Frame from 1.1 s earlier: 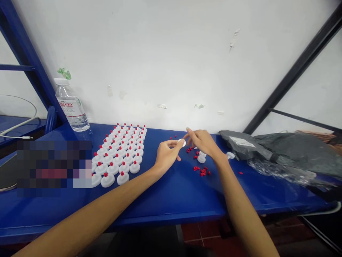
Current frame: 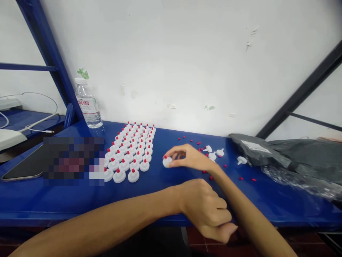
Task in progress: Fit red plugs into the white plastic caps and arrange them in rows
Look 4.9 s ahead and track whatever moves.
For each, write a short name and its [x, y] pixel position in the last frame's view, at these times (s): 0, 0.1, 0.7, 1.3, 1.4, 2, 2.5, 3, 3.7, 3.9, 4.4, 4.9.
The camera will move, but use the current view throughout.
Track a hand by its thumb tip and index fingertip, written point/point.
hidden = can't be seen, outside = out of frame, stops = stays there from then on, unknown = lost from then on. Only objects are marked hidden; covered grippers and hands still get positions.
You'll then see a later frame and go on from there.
white plastic cap: [167, 162] [159, 177] [149, 179] [145, 176] [142, 176] stops
white plastic cap: [208, 148] [208, 148] [208, 148] [208, 148] [208, 148] [208, 148] [211, 148] [210, 142] [206, 141] [205, 143] [204, 143] [201, 143]
small red plug: [166, 156] [159, 171] [149, 173] [145, 170] [142, 170] stops
left hand: [231, 227]/[209, 218] [226, 216]/[206, 213] [227, 211]/[210, 214] [229, 209]/[211, 211] [228, 209]/[211, 211] [212, 179]/[203, 182] [198, 159]/[201, 150] [200, 157]/[199, 159] [195, 146]/[195, 145] [196, 146]/[196, 145] [199, 146]/[198, 146] [207, 150]/[201, 143]
right hand: [169, 167]/[165, 159] [160, 183]/[156, 173] [159, 188]/[154, 184] [157, 179]/[150, 179] [156, 179]/[148, 179] [205, 139]/[203, 138] [208, 149]/[207, 145] [207, 143]/[207, 142] [202, 144]/[200, 140] [202, 147]/[200, 142] [203, 145]/[198, 141] [203, 145]/[196, 135]

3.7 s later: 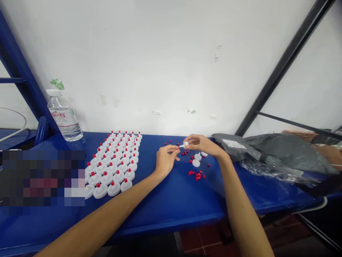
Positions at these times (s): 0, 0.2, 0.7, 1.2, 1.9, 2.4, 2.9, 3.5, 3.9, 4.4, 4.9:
white plastic cap: [185, 145] [185, 147] [184, 147] [182, 148] [179, 149] [179, 150] [175, 147] [168, 141] [149, 137] [144, 137] [145, 138]
small red plug: [178, 148] [178, 149] [181, 150] hidden hidden hidden hidden hidden [149, 134] [144, 134] [145, 134]
left hand: [180, 150]/[180, 149] [180, 150]/[180, 149] [182, 149]/[182, 150] [189, 153]/[184, 147] [188, 150]/[183, 149] [188, 151]/[184, 150] [183, 146]/[179, 147] [180, 149]/[184, 161] [187, 162]/[182, 173] [189, 170]/[179, 176] [182, 164]/[185, 163]
right hand: [185, 148]/[184, 144] [185, 150]/[184, 145] [185, 148]/[181, 145] [185, 149]/[179, 139] [182, 143]/[179, 144] [182, 145]/[178, 147] [182, 153]/[175, 146] [168, 139]/[169, 138] [146, 136]/[149, 136] [143, 138]/[144, 135] [183, 139]/[184, 138]

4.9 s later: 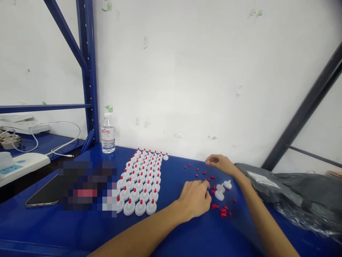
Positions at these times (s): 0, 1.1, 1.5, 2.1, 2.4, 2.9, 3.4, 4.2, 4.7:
white plastic cap: [220, 196] [223, 190] [218, 173] [222, 163] [237, 157] [243, 155] [246, 155] [241, 155] [234, 156]
left hand: [208, 192]/[209, 191] [206, 186]/[206, 184] [204, 185]/[204, 186] [208, 185]/[211, 185] [205, 178]/[205, 181] [203, 181]/[206, 181] [201, 177]/[207, 184] [175, 153]/[172, 148] [169, 168]/[162, 168]
right hand: [207, 164]/[207, 163] [222, 185]/[221, 185] [216, 168]/[219, 171] [221, 156]/[217, 162] [240, 149]/[231, 152] [248, 149]/[237, 149] [252, 149]/[240, 151] [243, 150]/[233, 152] [235, 152]/[228, 154]

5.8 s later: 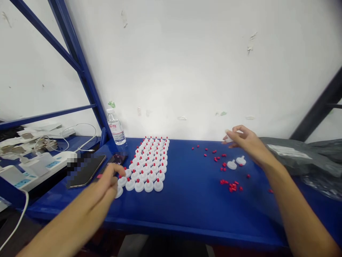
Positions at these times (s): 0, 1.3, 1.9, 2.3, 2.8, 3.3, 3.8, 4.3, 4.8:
white plastic cap: [229, 138] [178, 184] [175, 180] [174, 183] [173, 192] [174, 192] [160, 189] [126, 198] [127, 195]
small red plug: hidden [161, 181] [164, 183] [165, 186] [163, 196] [165, 196] [154, 186] [138, 188] [125, 190]
left hand: [119, 182]/[123, 181] [164, 183]/[166, 182] [167, 186]/[168, 184] [167, 187]/[169, 184] [164, 194]/[169, 190] [168, 194]/[173, 191] [155, 187]/[157, 186] [127, 192]/[126, 198] [130, 149]/[131, 148]
right hand: [227, 133]/[233, 137] [176, 194]/[174, 179] [175, 189]/[172, 175] [173, 195]/[170, 179] [173, 209]/[170, 187] [175, 205]/[170, 185] [172, 200]/[170, 176] [177, 184]/[177, 187] [182, 177]/[181, 188]

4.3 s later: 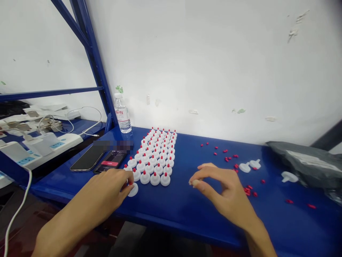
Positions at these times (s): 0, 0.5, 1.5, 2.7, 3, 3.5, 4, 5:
white plastic cap: [245, 168] [245, 168] [245, 168] [245, 168] [247, 169] [261, 164] [271, 159] [247, 165]
small red plug: [145, 181] [131, 180] stops
left hand: [133, 182]/[131, 188] [139, 138]/[139, 137] unknown
right hand: [193, 182]/[191, 185] [199, 175]/[197, 187] [196, 176]/[194, 191] [245, 168]/[238, 158] [249, 170]/[241, 164] [259, 160]/[249, 154] [260, 157]/[262, 150] [240, 168]/[236, 159]

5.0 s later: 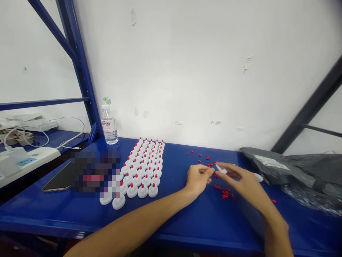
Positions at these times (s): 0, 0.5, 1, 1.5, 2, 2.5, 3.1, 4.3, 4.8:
white plastic cap: [222, 171] [218, 174] [219, 174] [217, 176] [219, 177] [217, 177] [217, 177] [127, 213] [128, 203]
small red plug: [213, 171] [212, 169] [213, 173] hidden hidden hidden hidden [127, 207] [128, 198]
left hand: [214, 170]/[214, 172] [216, 167]/[213, 168] [217, 166]/[216, 168] [221, 170]/[224, 173] [226, 172]/[225, 176] [223, 169]/[224, 177] [223, 169]/[224, 176] unknown
right hand: [219, 173]/[216, 165] [216, 176]/[214, 165] [218, 177]/[216, 166] [219, 178]/[218, 167] [219, 180]/[219, 170] [218, 180]/[217, 170] [218, 180]/[215, 172] [128, 222]/[126, 208] [124, 226]/[122, 222]

